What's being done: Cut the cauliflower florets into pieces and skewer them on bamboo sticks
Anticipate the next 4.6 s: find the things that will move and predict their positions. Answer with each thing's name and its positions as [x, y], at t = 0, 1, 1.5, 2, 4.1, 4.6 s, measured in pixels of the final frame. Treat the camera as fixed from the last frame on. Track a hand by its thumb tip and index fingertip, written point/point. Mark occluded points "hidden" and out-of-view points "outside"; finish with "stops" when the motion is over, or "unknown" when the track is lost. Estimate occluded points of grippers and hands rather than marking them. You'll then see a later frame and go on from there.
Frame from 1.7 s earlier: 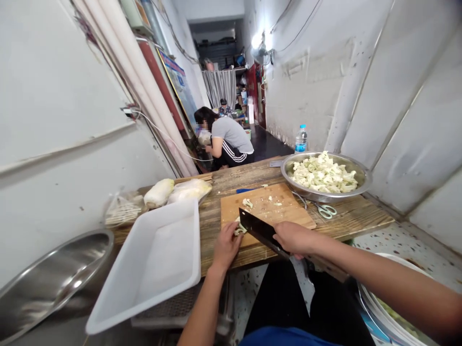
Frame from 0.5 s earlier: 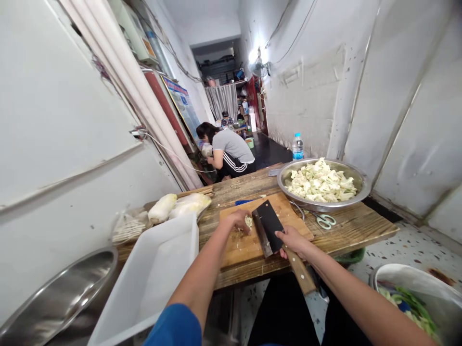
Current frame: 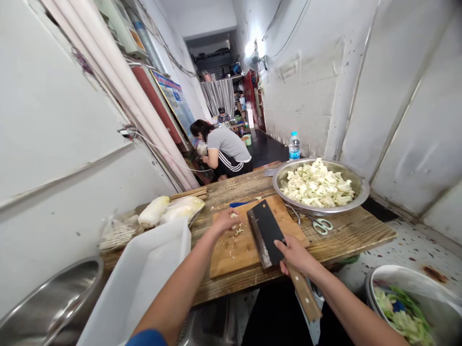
black cleaver with wooden handle: [274, 244] [318, 270] [309, 261] [293, 250] [320, 251] [259, 216]
handful of cut cauliflower pieces: [236, 224] [238, 229] [256, 222] [264, 226] hidden hidden
left hand: [243, 220]/[240, 215] [246, 217]/[243, 212] [252, 210]/[255, 207] [253, 218]/[258, 216] [316, 307]/[309, 314] outside
right hand: [272, 240]/[275, 244] [323, 278]/[323, 288] [308, 259]/[311, 270] [290, 245]/[294, 254] [336, 283]/[328, 266] [274, 224]/[273, 219]

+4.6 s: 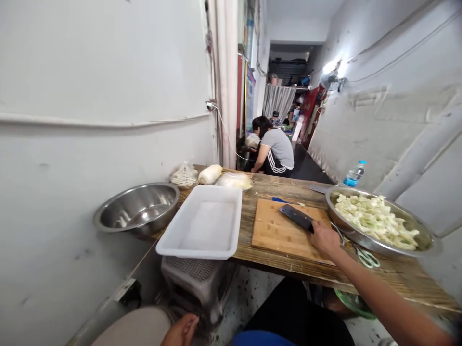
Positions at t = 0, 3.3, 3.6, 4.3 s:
black cleaver with wooden handle: [300, 219] [294, 195] [293, 191] [298, 196]
right hand: [315, 233]/[314, 229] [305, 208]/[308, 208] [306, 202]/[307, 202] [312, 211]/[313, 212]

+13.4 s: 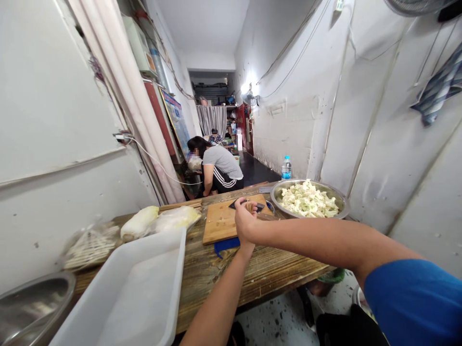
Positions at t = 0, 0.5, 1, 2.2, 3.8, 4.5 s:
steel bowl of cauliflower: [309, 201] [309, 201] [309, 201] [309, 201] hidden [235, 215]
bundle of bamboo skewers: hidden [244, 214] [241, 219] [290, 228] [296, 241] [296, 241]

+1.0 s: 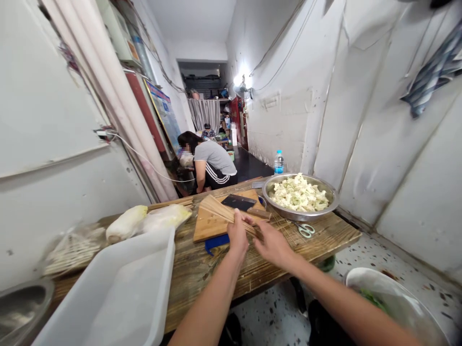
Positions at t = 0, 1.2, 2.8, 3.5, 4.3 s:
steel bowl of cauliflower: [300, 196] [300, 196] hidden [226, 211] [215, 214]
bundle of bamboo skewers: [230, 216] [282, 222] [287, 235] stops
left hand: [240, 210]/[250, 220] [231, 260]/[230, 251] [246, 246]/[242, 231] [211, 282]/[217, 273] [214, 214]/[214, 214]
right hand: [257, 236]/[254, 223] [288, 235]/[289, 233] unknown

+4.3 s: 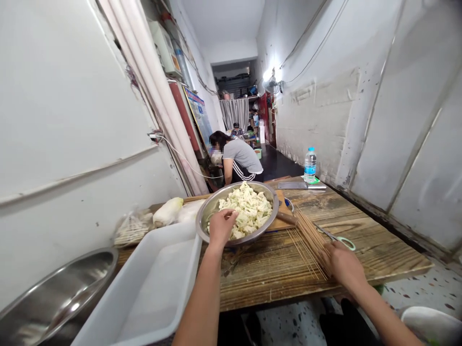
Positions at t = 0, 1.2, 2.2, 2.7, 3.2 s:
cauliflower floret: hidden [252, 223] [227, 213] [230, 214] [231, 214]
left hand: [236, 214]/[236, 214] [252, 229]/[259, 222] [223, 205]/[226, 205] [225, 207]/[228, 205] [236, 213]/[235, 206]
right hand: [323, 250]/[326, 254] [341, 300]/[334, 293] unknown

